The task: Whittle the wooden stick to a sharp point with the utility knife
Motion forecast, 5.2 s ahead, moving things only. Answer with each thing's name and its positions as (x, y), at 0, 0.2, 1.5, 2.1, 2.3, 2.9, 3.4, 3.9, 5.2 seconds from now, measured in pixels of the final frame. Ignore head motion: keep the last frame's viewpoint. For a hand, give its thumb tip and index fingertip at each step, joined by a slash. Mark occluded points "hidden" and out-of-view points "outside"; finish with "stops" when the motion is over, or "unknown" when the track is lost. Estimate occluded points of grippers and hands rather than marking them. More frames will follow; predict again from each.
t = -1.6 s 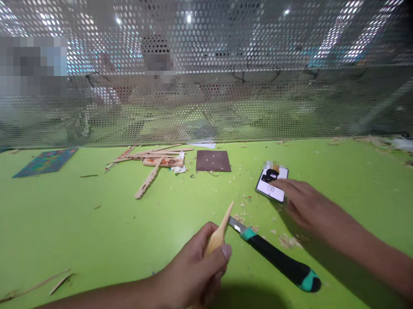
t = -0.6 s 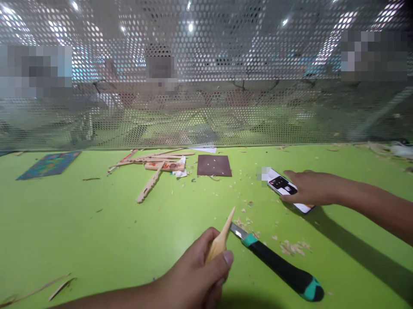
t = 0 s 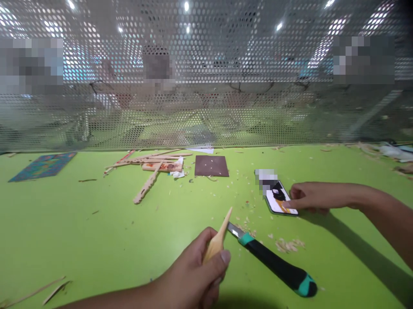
black and teal utility knife: (271, 260) (271, 260) (264, 234) (254, 263) (257, 245) (250, 257) (254, 244) (255, 241) (251, 247)
left hand: (231, 251)/(223, 250) (232, 252)/(224, 251) (227, 243)/(223, 253) (238, 262)/(227, 258) (235, 253)/(231, 252) (233, 250)/(230, 260) (232, 245)/(231, 260) (224, 242)/(226, 254) (235, 254)/(238, 249)
right hand: (281, 209)/(299, 208) (280, 209)/(297, 205) (260, 242)/(255, 228) (251, 272)/(235, 247) (255, 254)/(241, 231) (245, 263)/(233, 240) (252, 256)/(240, 227) (251, 247)/(238, 228) (248, 252)/(233, 234)

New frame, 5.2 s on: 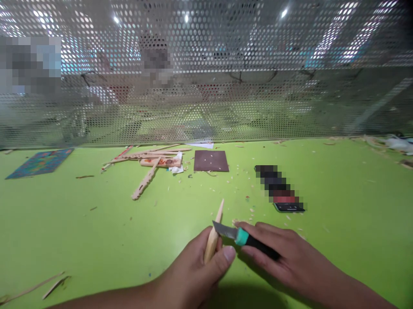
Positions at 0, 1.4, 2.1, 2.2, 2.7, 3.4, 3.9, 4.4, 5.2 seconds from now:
black and teal utility knife: (250, 242) (250, 255) (249, 250) (248, 256) (255, 238) (246, 256) (251, 241) (247, 245) (250, 256)
left hand: (233, 249)/(237, 243) (241, 259)/(230, 254) (245, 266)/(241, 247) (245, 269)/(240, 251) (237, 252)/(234, 255) (246, 265)/(232, 272) (238, 254)/(229, 256) (231, 241)/(227, 255) (242, 260)/(237, 249)
right hand: (247, 247)/(232, 229) (242, 265)/(232, 253) (246, 257)/(231, 235) (246, 268)/(229, 242) (251, 248)/(239, 219) (241, 265)/(229, 240) (249, 247)/(234, 225) (245, 254)/(233, 227) (249, 267)/(232, 242)

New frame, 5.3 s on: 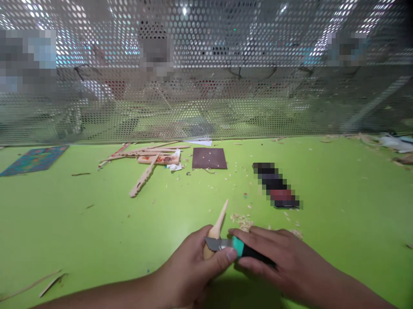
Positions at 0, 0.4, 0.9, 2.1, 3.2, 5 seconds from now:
black and teal utility knife: (246, 251) (244, 246) (252, 234) (246, 243) (245, 245) (248, 234)
left hand: (240, 256)/(237, 245) (229, 241)/(224, 252) (231, 242)/(226, 243) unknown
right hand: (244, 261)/(230, 236) (243, 255)/(233, 226) (249, 239)/(236, 219) (242, 247)/(228, 231) (238, 250)/(225, 240) (245, 241)/(232, 220)

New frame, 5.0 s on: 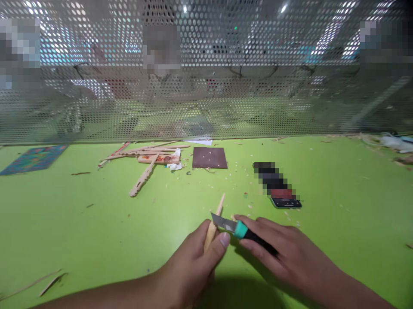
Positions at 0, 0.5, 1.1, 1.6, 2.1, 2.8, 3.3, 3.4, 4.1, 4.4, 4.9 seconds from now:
black and teal utility knife: (248, 234) (243, 244) (247, 244) (245, 245) (244, 243) (249, 235) (245, 246) (244, 246) (246, 247) (244, 247) (251, 232)
left hand: (228, 235)/(233, 234) (230, 240)/(230, 238) (234, 243)/(235, 240) (233, 241)/(235, 241) (227, 234)/(234, 243) (232, 239)/(231, 245) (234, 241)/(231, 255) (231, 237)/(225, 256) (242, 251)/(228, 266) (235, 244)/(223, 264) (232, 240)/(225, 258)
right hand: (245, 240)/(233, 220) (239, 253)/(229, 228) (243, 249)/(229, 233) (240, 251)/(226, 234) (242, 251)/(231, 226) (246, 240)/(232, 229) (242, 251)/(229, 234) (243, 251)/(231, 228) (246, 253)/(232, 233) (242, 252)/(232, 228) (249, 238)/(237, 219)

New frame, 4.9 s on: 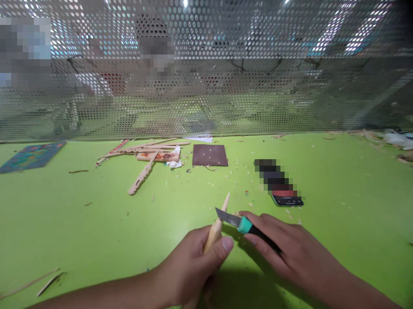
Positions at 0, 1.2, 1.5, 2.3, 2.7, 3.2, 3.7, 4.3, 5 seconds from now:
black and teal utility knife: (252, 230) (254, 232) (255, 231) (254, 247) (253, 239) (255, 235) (249, 241) (251, 246) (252, 249)
left hand: (233, 239)/(225, 256) (227, 229)/(226, 251) (228, 234)/(225, 244) (240, 250)/(225, 253) (236, 241)/(230, 248) (237, 244)/(226, 244) (234, 235)/(229, 247) (237, 243)/(226, 253) (239, 242)/(229, 252)
right hand: (250, 236)/(238, 217) (250, 236)/(234, 221) (252, 234)/(236, 220) (247, 255)/(242, 252) (253, 247)/(240, 221) (252, 241)/(237, 225) (247, 247)/(237, 223) (249, 251)/(237, 233) (250, 255)/(239, 241)

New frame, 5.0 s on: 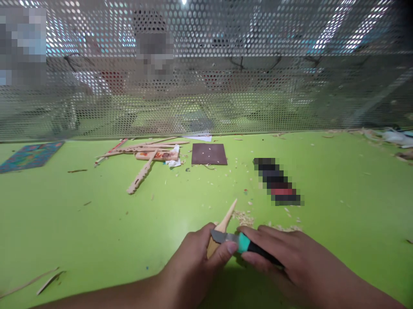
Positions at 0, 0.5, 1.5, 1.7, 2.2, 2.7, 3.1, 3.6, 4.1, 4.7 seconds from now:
black and teal utility knife: (251, 247) (259, 228) (252, 233) (254, 230) (248, 241) (257, 223) (250, 241) (247, 237) (248, 241) (254, 226)
left hand: (238, 241)/(228, 251) (238, 241)/(229, 249) (231, 234)/(227, 248) (236, 243)/(227, 245) (237, 241)/(227, 248) (234, 236)/(221, 251) (239, 245)/(227, 257) (235, 238)/(225, 256) (242, 249)/(231, 259) (232, 237)/(217, 260)
right hand: (248, 253)/(238, 239) (257, 235)/(243, 217) (250, 243)/(240, 217) (251, 236)/(239, 217) (244, 249)/(232, 236) (252, 232)/(244, 206) (245, 247)/(236, 238) (244, 244)/(235, 218) (243, 246)/(236, 241) (248, 236)/(241, 210)

